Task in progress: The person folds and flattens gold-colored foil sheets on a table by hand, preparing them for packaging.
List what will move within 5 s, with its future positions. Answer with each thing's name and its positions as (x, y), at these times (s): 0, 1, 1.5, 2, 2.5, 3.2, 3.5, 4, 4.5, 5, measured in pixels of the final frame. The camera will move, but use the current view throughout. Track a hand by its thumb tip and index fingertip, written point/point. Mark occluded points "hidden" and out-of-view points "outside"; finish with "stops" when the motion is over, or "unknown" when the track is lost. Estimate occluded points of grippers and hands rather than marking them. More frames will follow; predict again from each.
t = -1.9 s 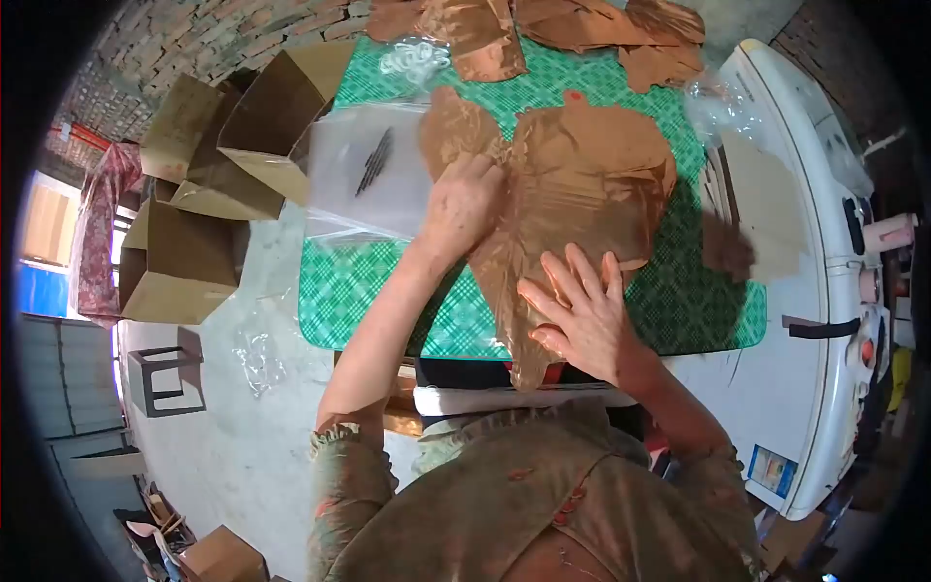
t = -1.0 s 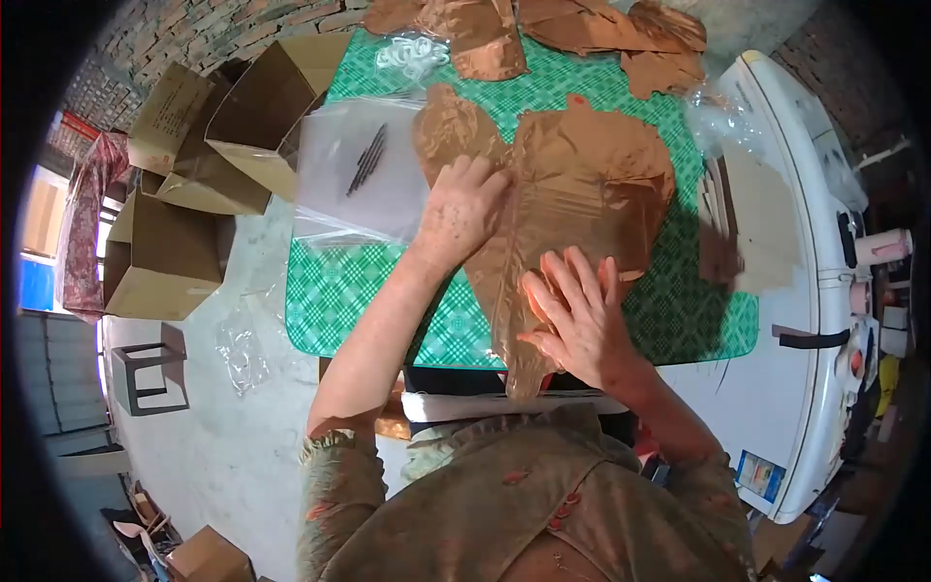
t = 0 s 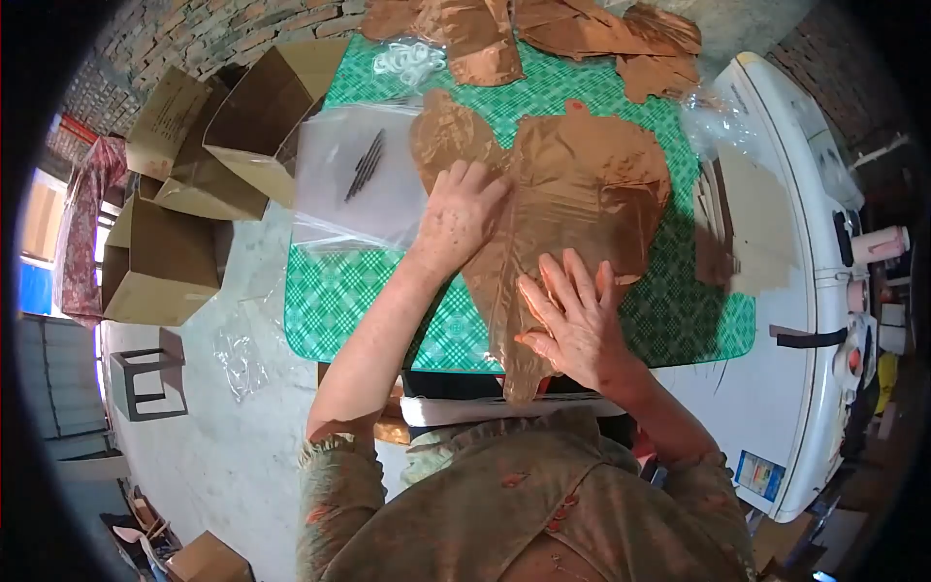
left hand: (491, 204)/(507, 182) (493, 205)/(506, 184) (491, 207)/(507, 182) (490, 207)/(508, 182) (494, 207)/(513, 177) (510, 207)/(522, 183) stops
right hand: (525, 342)/(526, 280) (525, 342)/(521, 280) (515, 338)/(514, 278) (514, 338)/(513, 280) (515, 337)/(513, 281) (535, 305)/(543, 242) (548, 285)/(561, 223) (619, 215)/(644, 181) (507, 207)/(511, 158) (514, 204)/(522, 159)

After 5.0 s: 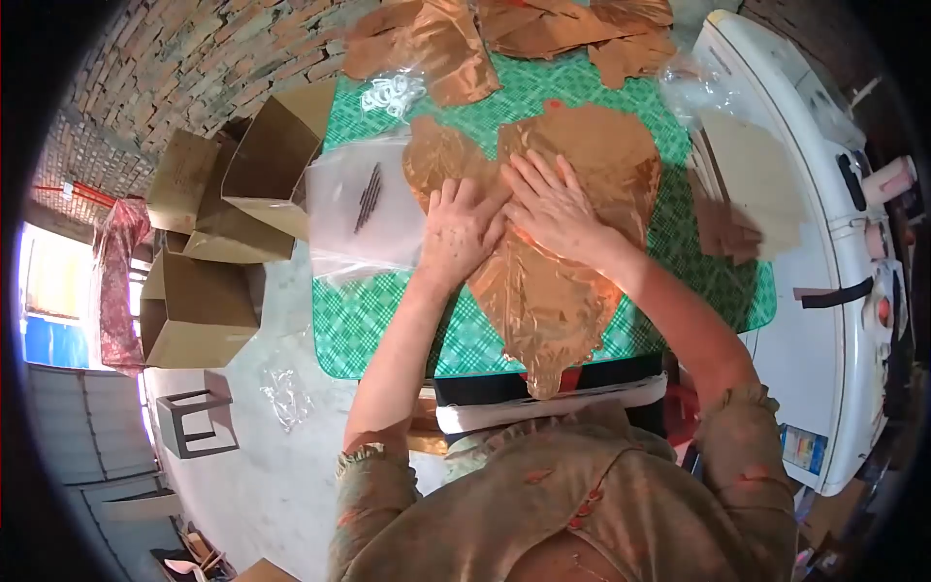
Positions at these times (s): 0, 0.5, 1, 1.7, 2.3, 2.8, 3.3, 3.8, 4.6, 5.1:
gold foil balloon sheet: (543, 230) (532, 239) (534, 243) (535, 234) (533, 230) (540, 227) (570, 232) stops
left hand: (497, 217)/(505, 191) (499, 213)/(492, 200) (501, 214)/(493, 203) (500, 211)/(492, 197) (427, 182)/(409, 172) (424, 168)/(401, 173) (501, 118)/(506, 140) (468, 198)/(477, 169) (529, 210)/(511, 174) (539, 217)/(519, 174)
right hand: (507, 211)/(508, 167) (551, 263)/(544, 216) (552, 265)/(539, 222) (559, 267)/(547, 220) (559, 253)/(550, 206) (561, 253)/(550, 204) (555, 253)/(550, 207) (554, 251)/(551, 204) (554, 249)/(556, 218) (555, 252)/(559, 219)

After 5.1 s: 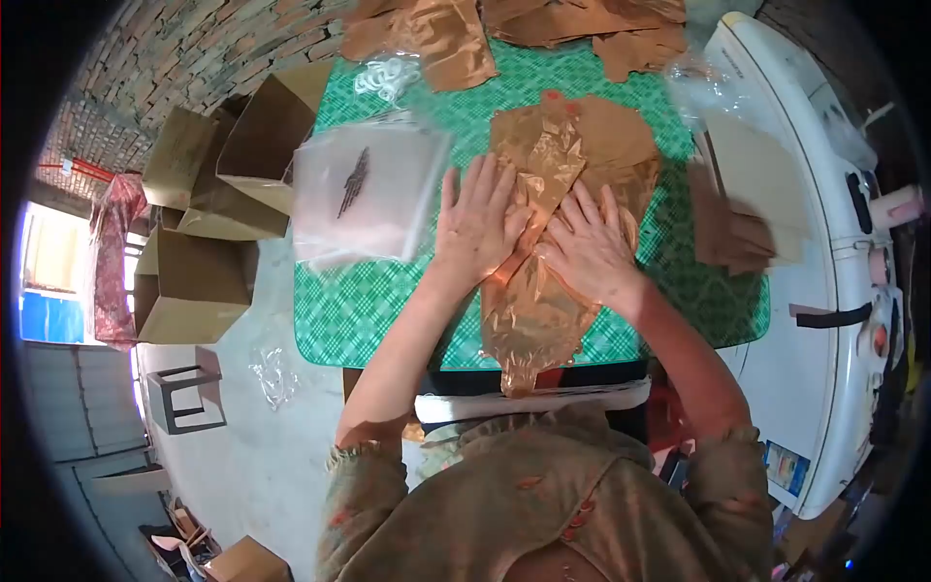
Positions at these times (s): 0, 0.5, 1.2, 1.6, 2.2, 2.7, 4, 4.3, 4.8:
left hand: (525, 212)/(508, 165) (529, 223)/(514, 169) (545, 201)/(531, 148) (559, 203)/(545, 154) (560, 206)/(548, 159) (560, 206)/(549, 159) (562, 206)/(543, 149) (563, 207)/(546, 152) (562, 207)/(548, 155)
right hand: (540, 248)/(547, 214) (517, 201)/(521, 163) (554, 155)/(557, 117) (552, 157)/(554, 119) (609, 114)/(621, 106) (576, 90)/(595, 99) (578, 143)/(574, 110) (572, 145)/(572, 111) (566, 157)/(565, 121)

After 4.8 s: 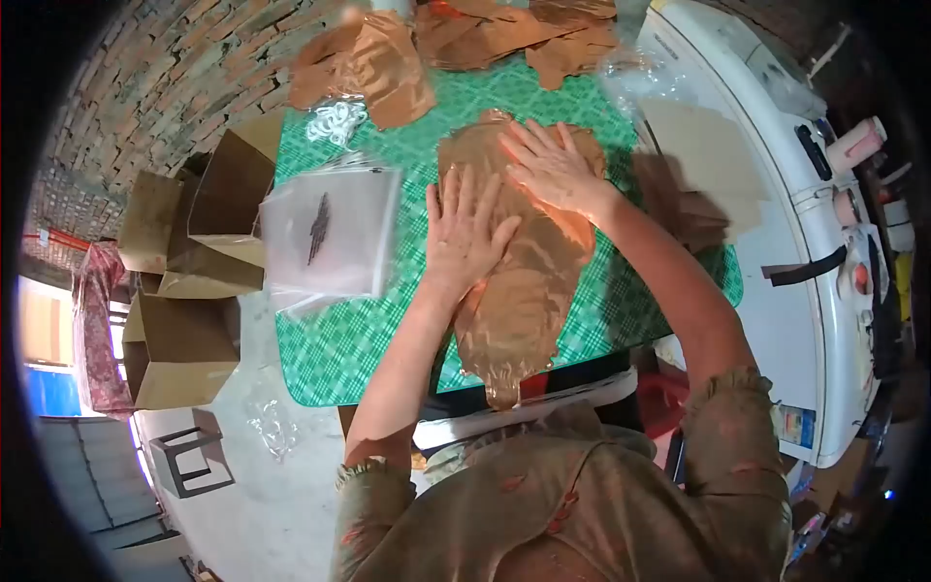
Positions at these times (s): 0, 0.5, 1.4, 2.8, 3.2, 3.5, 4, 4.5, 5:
left hand: (515, 220)/(494, 173) (509, 196)/(500, 156) (507, 195)/(500, 160) (508, 195)/(501, 152) (509, 198)/(505, 163) (509, 197)/(504, 163) (507, 196)/(505, 161) (506, 197)/(502, 163) (498, 207)/(494, 167)
right hand: (512, 171)/(507, 137) (511, 168)/(507, 135) (517, 139)/(508, 109) (546, 195)/(534, 175) (546, 196)/(533, 176) (538, 175)/(528, 160) (565, 120)/(570, 114) (553, 125)/(567, 136) (518, 125)/(517, 128)

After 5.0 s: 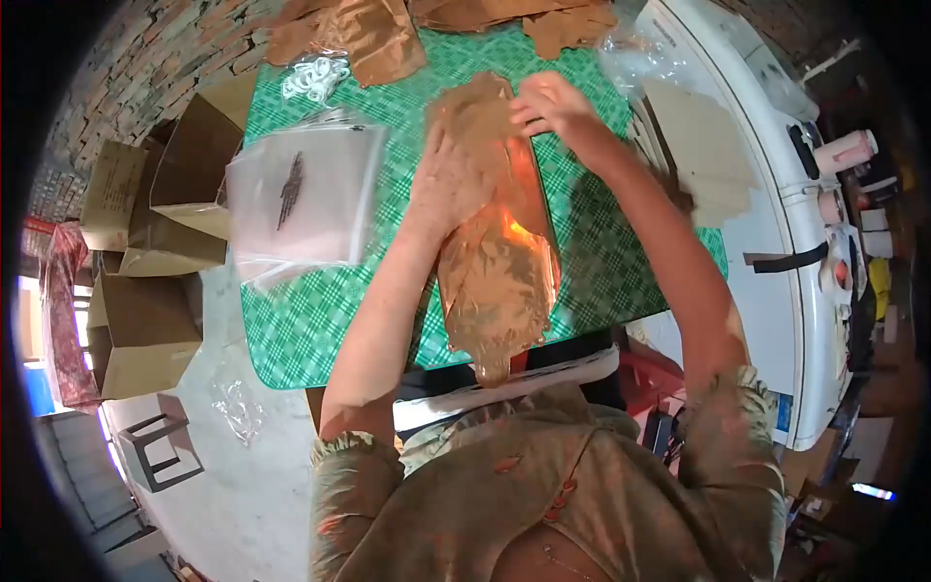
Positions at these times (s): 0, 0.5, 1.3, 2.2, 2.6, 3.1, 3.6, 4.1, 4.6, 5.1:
left hand: (488, 173)/(486, 131) (496, 169)/(498, 118) (499, 169)/(496, 119) (484, 172)/(485, 125) (486, 164)/(489, 119) (450, 100)/(440, 63) (504, 147)/(507, 119) (498, 141)/(499, 110) (500, 139)/(498, 111) (496, 136)/(491, 105)
right hand: (522, 87)/(517, 92) (537, 175)/(535, 133) (522, 178)/(523, 133) (504, 188)/(511, 139) (494, 195)/(510, 143) (495, 197)/(494, 153) (496, 193)/(495, 156) (510, 265)/(514, 207) (571, 295)/(561, 257) (537, 218)/(531, 176)

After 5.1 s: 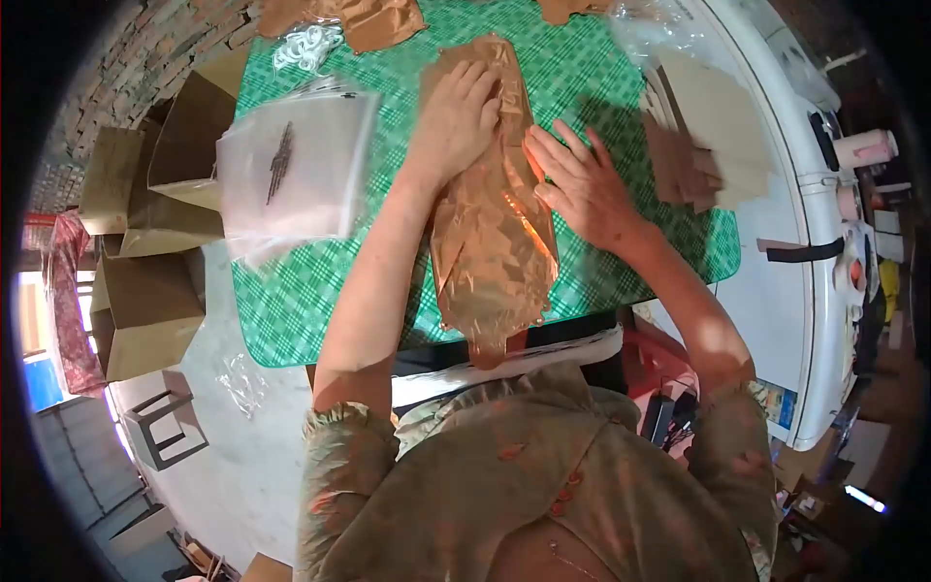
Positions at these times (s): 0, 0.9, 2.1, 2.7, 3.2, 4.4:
right hand: (540, 189)/(534, 144) (522, 165)/(521, 119) (523, 258)/(502, 203) (468, 283)/(430, 230) (535, 320)/(507, 301) (499, 319)/(494, 307)

